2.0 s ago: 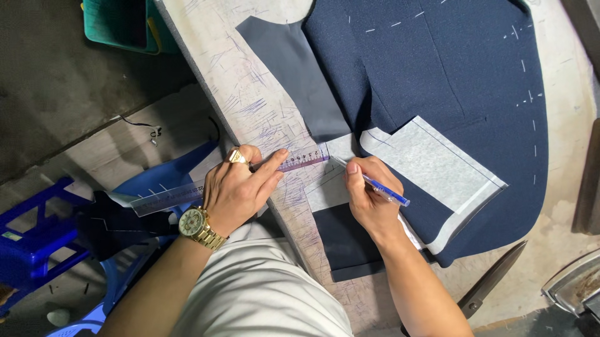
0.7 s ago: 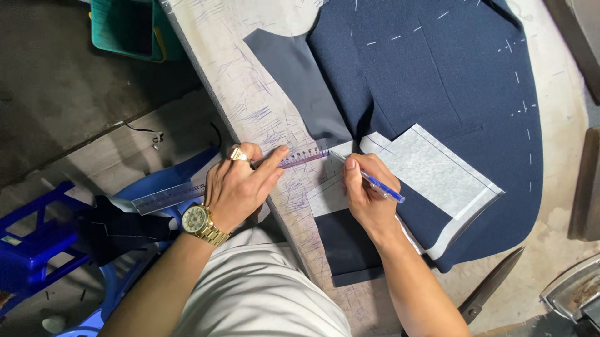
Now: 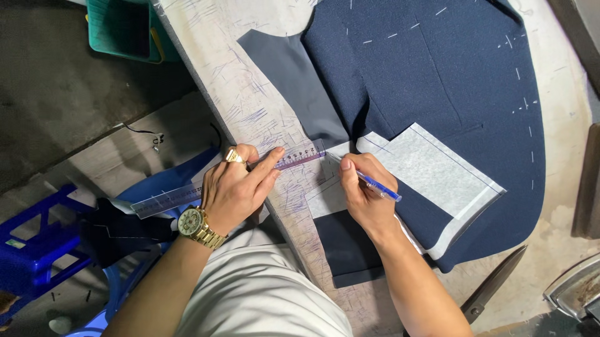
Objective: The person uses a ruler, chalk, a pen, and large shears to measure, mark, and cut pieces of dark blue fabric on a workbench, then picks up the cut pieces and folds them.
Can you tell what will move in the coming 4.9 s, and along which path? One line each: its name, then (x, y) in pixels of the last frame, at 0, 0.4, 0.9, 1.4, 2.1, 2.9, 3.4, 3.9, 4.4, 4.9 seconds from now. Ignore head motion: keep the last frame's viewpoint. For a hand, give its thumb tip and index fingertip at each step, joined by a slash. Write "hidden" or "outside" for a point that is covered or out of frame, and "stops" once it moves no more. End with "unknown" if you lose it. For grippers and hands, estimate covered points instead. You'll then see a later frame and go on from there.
clear plastic ruler: (229, 179) (228, 180) (229, 180) (262, 163) (282, 64) (345, 163) (345, 164) (346, 166) (346, 164) (344, 159)
blue ballpoint pen: (366, 178) (362, 178) (366, 177) (385, 306) outside (303, 240) (317, 229) (342, 225) (340, 226) (332, 217)
left hand: (274, 171)/(281, 152) (275, 172)/(281, 152) (274, 172)/(281, 153) (274, 165)/(290, 150) (269, 72)/(269, 77) (338, 139)/(352, 164) (342, 138)/(355, 166) (344, 138)/(356, 166) (344, 139)/(356, 165) (340, 132)/(354, 160)
right hand: (347, 157)/(338, 160) (344, 159)/(336, 163) (343, 156)/(335, 163) (377, 269)/(365, 264) (371, 293)/(363, 280) (302, 200)/(304, 203) (315, 199)/(316, 202) (333, 187)/(340, 190) (332, 196)/(339, 199) (326, 188)/(331, 193)

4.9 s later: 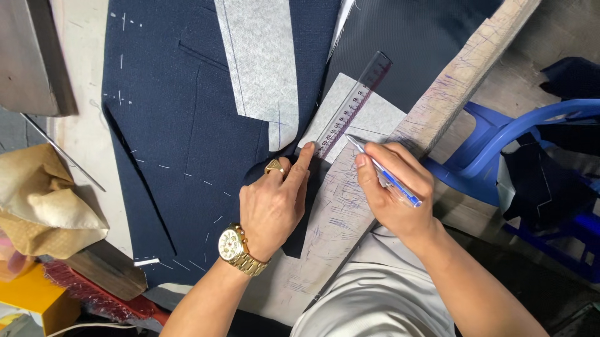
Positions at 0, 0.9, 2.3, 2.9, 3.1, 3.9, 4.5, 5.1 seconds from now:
clear plastic ruler: (322, 150) (321, 148) (312, 164) (316, 241) (322, 277) (292, 268) (267, 308) (387, 274)
blue ballpoint pen: (383, 171) (376, 167) (357, 203) outside outside outside stops
pink tailor's chalk: hidden hidden hidden hidden hidden hidden outside (253, 95)
left hand: (303, 171)/(316, 143) (305, 170)/(315, 142) (296, 185)/(304, 156) (317, 253)/(310, 242) (325, 288)/(317, 280) (294, 275)/(293, 268) (270, 316)/(271, 310) (370, 248)/(347, 251)
right hand: (361, 156)/(363, 149) (363, 154)/(353, 142) (334, 191)/(333, 192) outside outside (1, 282)/(5, 269) outside (247, 94)/(254, 92)

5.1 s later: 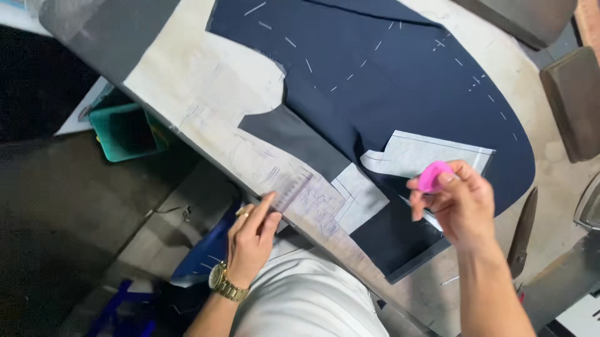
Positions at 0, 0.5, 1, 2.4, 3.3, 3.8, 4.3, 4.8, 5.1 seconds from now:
clear plastic ruler: (251, 225) (271, 227) (274, 224) (273, 221) (273, 223) (263, 216) stops
pink tailor's chalk: (434, 177) (371, 178) (347, 171) (346, 171) (346, 169) (343, 163) (333, 159) (322, 156) (336, 160)
left hand: (276, 214)/(272, 193) (292, 211)/(294, 194) (292, 209)/(295, 192) (290, 207)/(294, 190) (288, 207)/(292, 191) (280, 201)/(283, 184) (280, 199)/(284, 182) stops
right hand: (436, 174)/(437, 180) (363, 181)/(359, 177) (343, 174)/(336, 168) (347, 174)/(344, 168) (347, 171)/(345, 167) (341, 167)/(340, 163) (331, 164)/(330, 158) (324, 160)/(323, 153) (337, 164)/(334, 159)

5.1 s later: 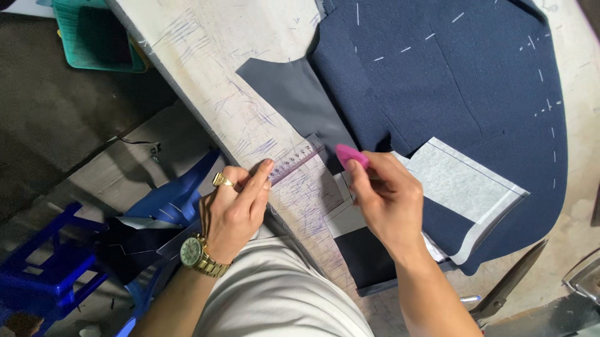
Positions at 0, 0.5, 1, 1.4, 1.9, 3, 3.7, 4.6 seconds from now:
clear plastic ruler: (239, 197) (233, 191) (234, 190) (233, 191) (229, 186) (224, 183) (218, 177) (213, 175)
pink tailor's chalk: (352, 157) (351, 143) (342, 136) (327, 130) (346, 137) (321, 116) (335, 117) (309, 101)
left hand: (265, 182)/(273, 161) (266, 177)/(268, 154) (267, 176)/(268, 152) (268, 175)/(268, 152) (261, 172)/(261, 147) (257, 167)/(259, 141) (252, 159)/(251, 132) (247, 156)/(249, 128)
right hand: (352, 163)/(350, 155) (349, 149)/(348, 142) (340, 141)/(341, 133) (329, 135)/(330, 126) (342, 141)/(342, 135) (321, 122)/(320, 115) (332, 124)/(331, 114) (308, 106)/(309, 97)

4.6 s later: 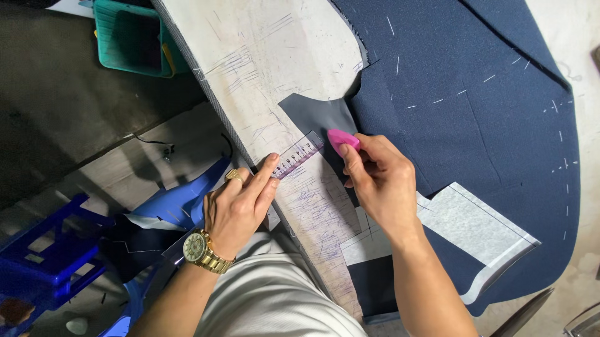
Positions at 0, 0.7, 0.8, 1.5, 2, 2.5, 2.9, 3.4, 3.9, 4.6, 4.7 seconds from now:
clear plastic ruler: (243, 198) (237, 192) (231, 187) (228, 184) (227, 183) (226, 183) (226, 183) (214, 169) (216, 166) (212, 163) (211, 164)
pink tailor's chalk: (343, 141) (353, 147) (352, 143) (336, 125) (329, 122) (323, 122) (312, 117) (338, 125) (321, 107) (298, 100) (298, 100)
left hand: (276, 183)/(281, 158) (270, 178)/(275, 153) (264, 170)/(267, 143) (258, 166)/(264, 143) (257, 166)/(265, 142) (257, 165)/(265, 141) (258, 167)/(265, 143) (245, 153)/(251, 124) stops
right hand: (342, 146)/(343, 138) (349, 153)/(349, 143) (347, 148)/(348, 138) (335, 130)/(336, 121) (329, 129)/(329, 119) (322, 129)/(322, 120) (311, 125)/(313, 115) (336, 131)/(336, 121) (318, 113)/(320, 105) (295, 108)/(298, 100) (297, 111)/(299, 103)

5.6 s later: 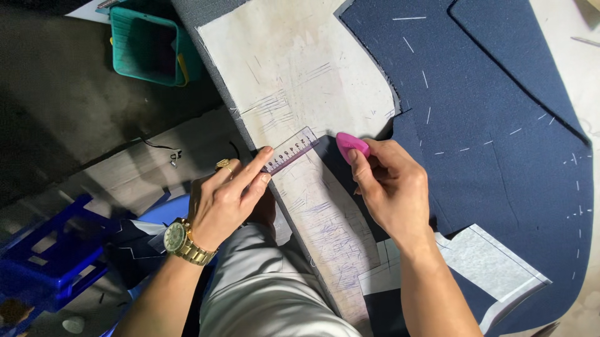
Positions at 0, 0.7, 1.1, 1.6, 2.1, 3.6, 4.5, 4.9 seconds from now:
clear plastic ruler: (234, 190) (233, 190) (238, 186) (265, 118) (259, 99) outside outside outside
pink tailor's chalk: (352, 147) (326, 137) (403, 160) (414, 330) (427, 336) outside hidden hidden
left hand: (265, 174)/(275, 149) (264, 173)/(274, 150) (262, 175)/(266, 150) (317, 130)/(307, 83) (305, 120)/(308, 69) outside (272, 222)/(287, 214) (208, 201)/(219, 185)
right hand: (354, 151)/(355, 143) (326, 146)/(328, 139) (401, 160)/(399, 156) (400, 314)/(395, 303) (409, 319)/(407, 310) (551, 238)/(556, 233) outside (406, 206)/(415, 205)

